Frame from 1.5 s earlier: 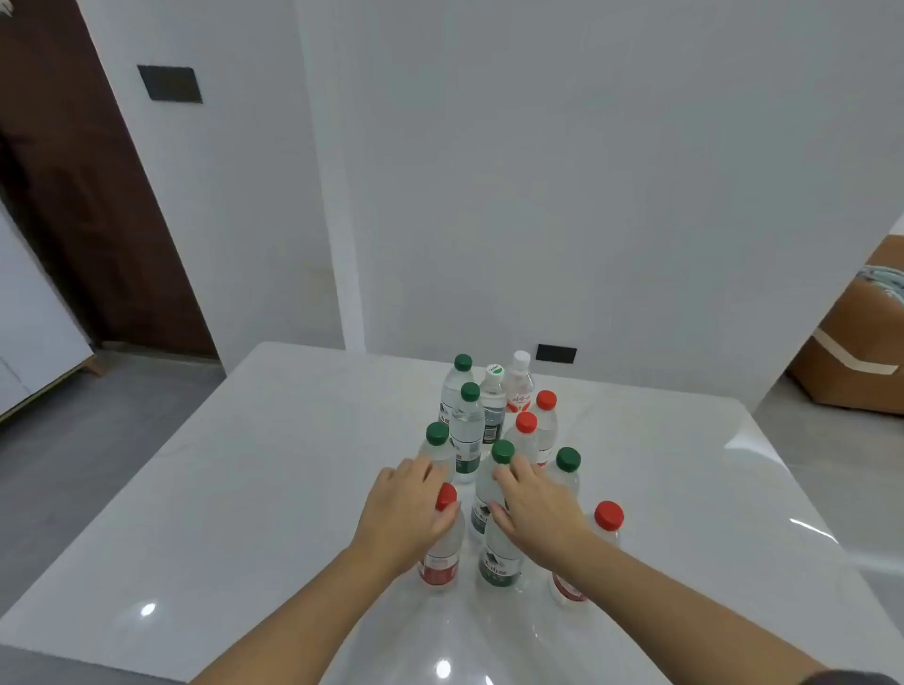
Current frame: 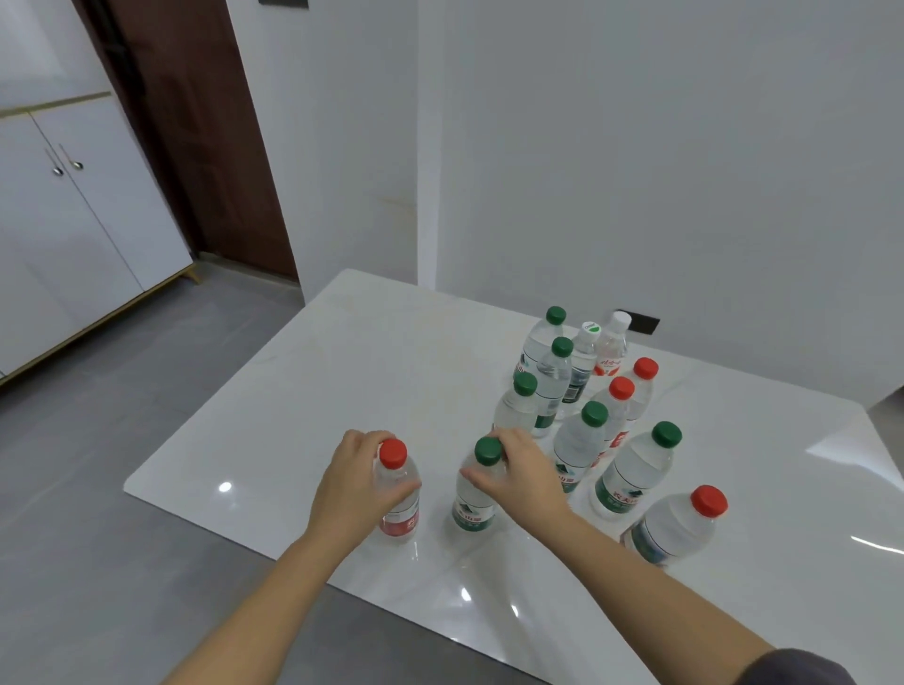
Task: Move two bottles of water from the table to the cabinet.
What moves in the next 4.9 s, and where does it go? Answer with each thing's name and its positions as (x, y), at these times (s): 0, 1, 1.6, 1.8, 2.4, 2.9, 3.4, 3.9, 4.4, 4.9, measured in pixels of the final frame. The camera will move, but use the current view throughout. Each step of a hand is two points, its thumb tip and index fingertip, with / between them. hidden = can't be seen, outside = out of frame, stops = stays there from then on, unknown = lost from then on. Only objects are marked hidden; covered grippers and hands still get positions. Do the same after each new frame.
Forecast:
red-capped water bottle: (398, 496) (390, 488) (190, 231) (69, 216) outside outside outside outside outside outside
green-capped water bottle: (477, 489) (481, 478) (401, 200) (347, 179) outside outside outside outside outside (4, 18)
left hand: (414, 480)/(396, 441) (420, 524)/(392, 502) (294, 330)/(219, 290) (229, 325)/(125, 284) outside outside outside outside outside outside
right hand: (464, 466)/(483, 445) (450, 511)/(466, 493) (356, 299)/(381, 240) (302, 295)/(328, 227) outside outside outside outside outside outside/(7, 29)

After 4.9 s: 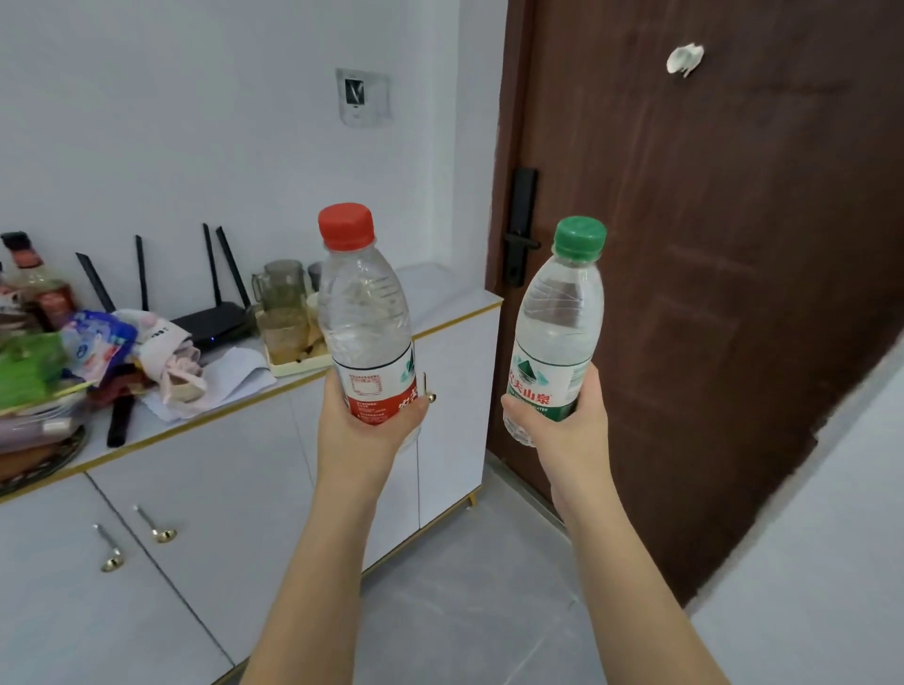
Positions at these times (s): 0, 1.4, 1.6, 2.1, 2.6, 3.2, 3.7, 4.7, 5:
red-capped water bottle: (366, 323) (427, 243) (426, 249) (427, 249) (424, 239) (416, 230) stops
green-capped water bottle: (555, 333) (460, 245) (457, 249) (454, 250) (441, 240) (434, 230) stops
left hand: (428, 400)/(377, 354) (440, 279)/(422, 269) (439, 285)/(422, 275) (439, 286)/(422, 276) (433, 274)/(418, 267) (426, 263)/(408, 258) (425, 260)/(408, 258) (422, 259)/(406, 258) (426, 274)/(397, 264)
right hand: (504, 403)/(546, 350) (450, 276)/(459, 258) (449, 280)/(457, 264) (447, 285)/(453, 267) (440, 272)/(447, 259) (433, 264)/(445, 259) (431, 260)/(440, 259) (433, 259)/(439, 258) (443, 269)/(446, 260)

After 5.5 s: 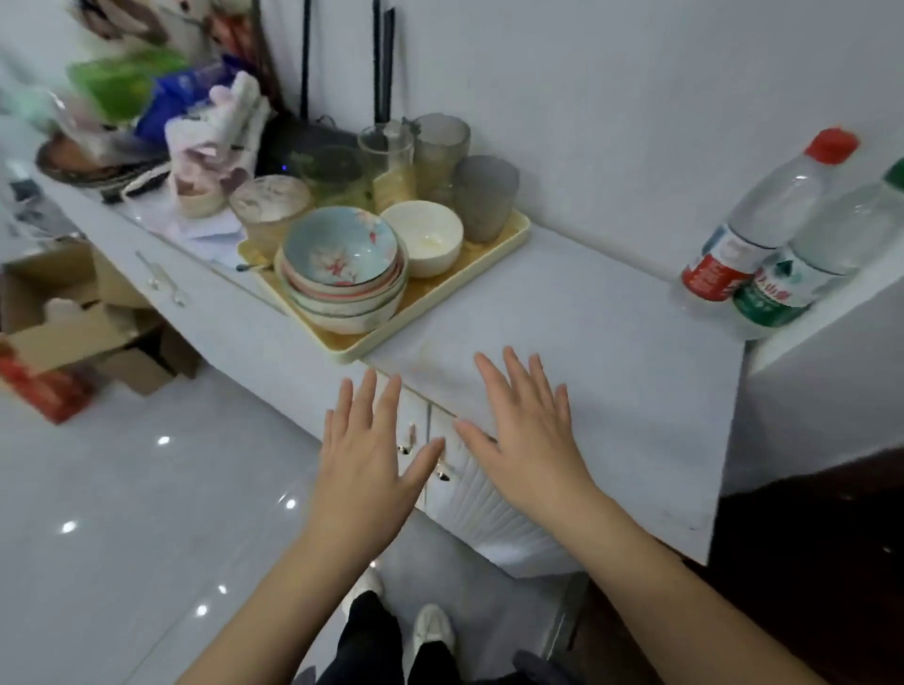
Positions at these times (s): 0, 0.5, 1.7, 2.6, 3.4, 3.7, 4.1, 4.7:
left hand: (438, 438)/(392, 367) outside unknown
right hand: (457, 409)/(479, 345) outside/(81, 619) outside unknown

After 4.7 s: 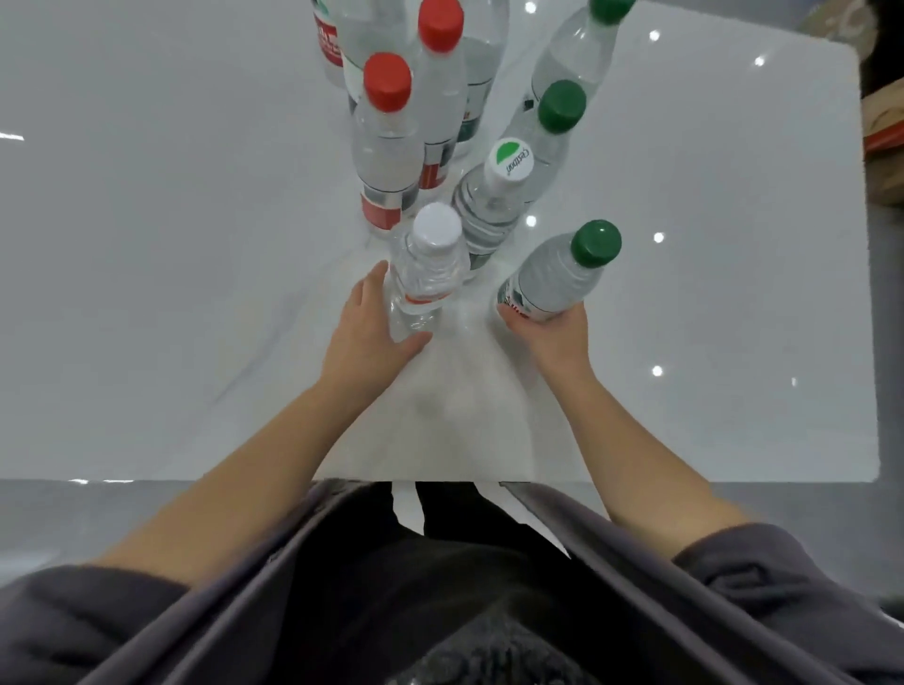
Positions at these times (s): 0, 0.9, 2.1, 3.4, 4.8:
white-capped Wahaha water bottle: (425, 271) (432, 289) outside hidden hidden
green-capped water bottle: (554, 275) (551, 362) hidden hidden hidden
left hand: (429, 332)/(388, 265) (438, 338)/(422, 282) outside unknown
right hand: (498, 305)/(530, 286) (492, 370)/(534, 357) outside unknown

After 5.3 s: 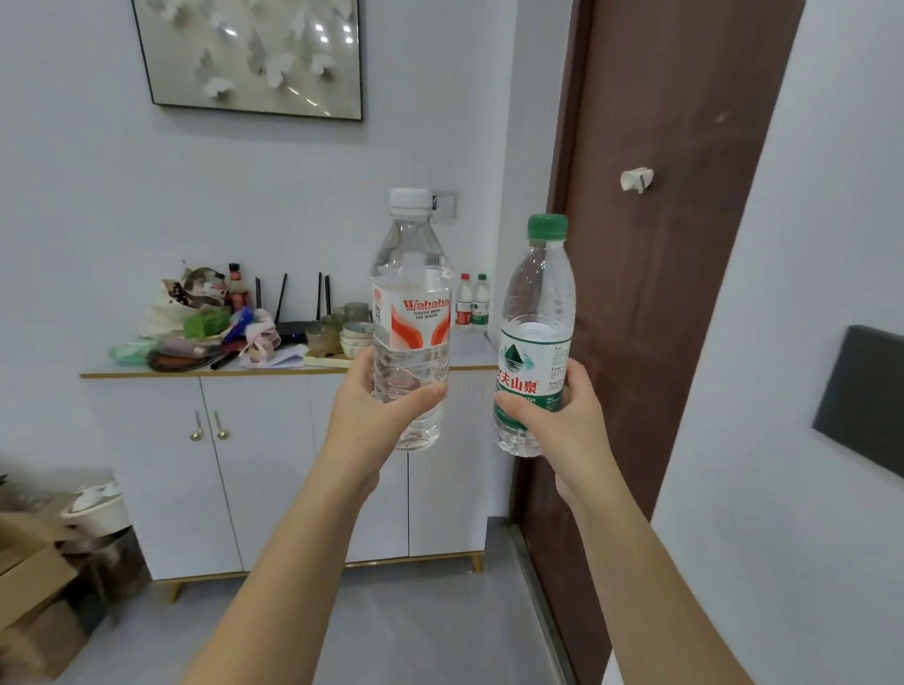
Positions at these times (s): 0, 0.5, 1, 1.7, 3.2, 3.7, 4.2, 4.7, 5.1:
white-capped Wahaha water bottle: (411, 321) (416, 275) (421, 285) (427, 303) stops
green-capped water bottle: (535, 336) (499, 287) (488, 291) (475, 313) (449, 315) (445, 310) stops
left hand: (446, 389)/(414, 347) (449, 316)/(421, 295) (441, 314)/(425, 298) (439, 325)/(428, 311) (440, 324)/(426, 318) (435, 321)/(425, 317) (433, 320)/(425, 319) (431, 330)/(412, 323) (437, 339)/(419, 333)
right hand: (496, 397)/(533, 353) (474, 325)/(495, 296) (466, 315)/(483, 293) (458, 327)/(472, 312) (444, 324)/(456, 319) (443, 323)/(453, 323) (445, 321)/(452, 324) (449, 333)/(455, 331) (452, 339)/(453, 330)

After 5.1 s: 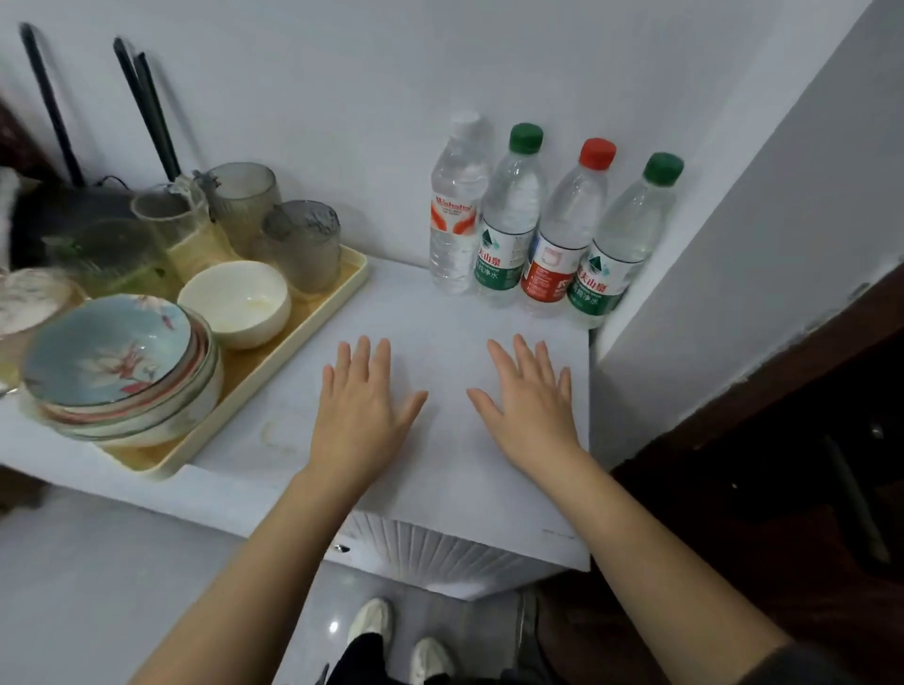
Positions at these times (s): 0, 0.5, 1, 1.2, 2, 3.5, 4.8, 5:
left hand: (420, 385)/(379, 335) (263, 682)/(181, 619) outside outside unknown
right hand: (474, 383)/(495, 335) (306, 584)/(291, 493) outside outside unknown

